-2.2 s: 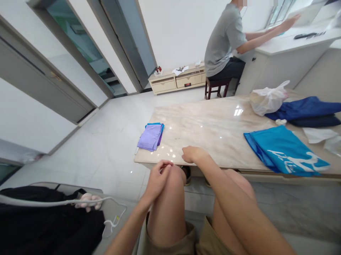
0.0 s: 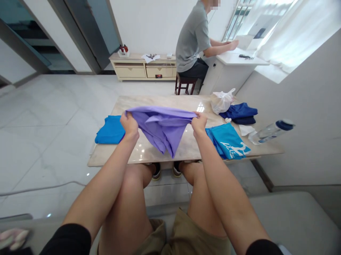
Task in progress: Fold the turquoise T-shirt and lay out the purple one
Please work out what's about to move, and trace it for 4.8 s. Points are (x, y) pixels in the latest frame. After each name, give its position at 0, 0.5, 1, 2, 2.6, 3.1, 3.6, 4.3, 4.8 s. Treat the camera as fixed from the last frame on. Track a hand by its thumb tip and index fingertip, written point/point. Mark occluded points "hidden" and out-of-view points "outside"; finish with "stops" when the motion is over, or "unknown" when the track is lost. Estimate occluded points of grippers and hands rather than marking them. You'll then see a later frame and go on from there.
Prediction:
purple T-shirt: (164, 127) (162, 128) (169, 139) (178, 134) (162, 131) (172, 138) (160, 135) (166, 136) (168, 129)
left hand: (129, 109)/(133, 113) (119, 111)/(124, 112) (154, 136)/(145, 138) (170, 129)/(161, 114) (142, 109)/(139, 108) (171, 123)/(174, 122) (148, 113)/(147, 113) (165, 115)/(165, 116) (153, 113)/(153, 113)
right hand: (190, 115)/(188, 111) (211, 111)/(207, 106) (210, 117)/(206, 119) (188, 106)/(183, 108) (183, 134)/(182, 131) (179, 120)/(178, 112) (179, 128)/(175, 126) (171, 124)/(176, 118) (196, 111)/(192, 113)

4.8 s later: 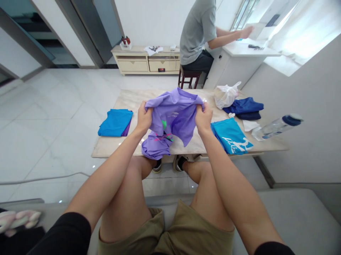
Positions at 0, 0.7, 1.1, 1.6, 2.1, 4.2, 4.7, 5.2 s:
purple T-shirt: (168, 121) (165, 125) (153, 136) (140, 118) (163, 178) (154, 117) (156, 148) (163, 150)
left hand: (154, 105)/(153, 106) (132, 102)/(135, 105) (95, 102)/(101, 104) outside (93, 194)/(98, 192) outside outside/(4, 102) (60, 122)/(57, 130)
right hand: (198, 104)/(193, 106) (200, 106)/(197, 111) (203, 118)/(207, 119) outside (235, 181)/(226, 173) unknown

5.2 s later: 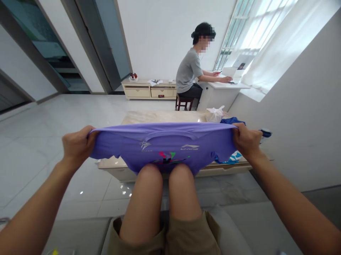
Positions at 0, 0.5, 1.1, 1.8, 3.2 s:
left hand: (98, 130)/(93, 136) (113, 137)/(114, 139) (150, 135)/(148, 130) (154, 145)/(151, 139) (152, 147)/(151, 142)
right hand: (231, 126)/(231, 128) (215, 130)/(217, 134) (182, 132)/(182, 127) (195, 135)/(195, 132) unknown

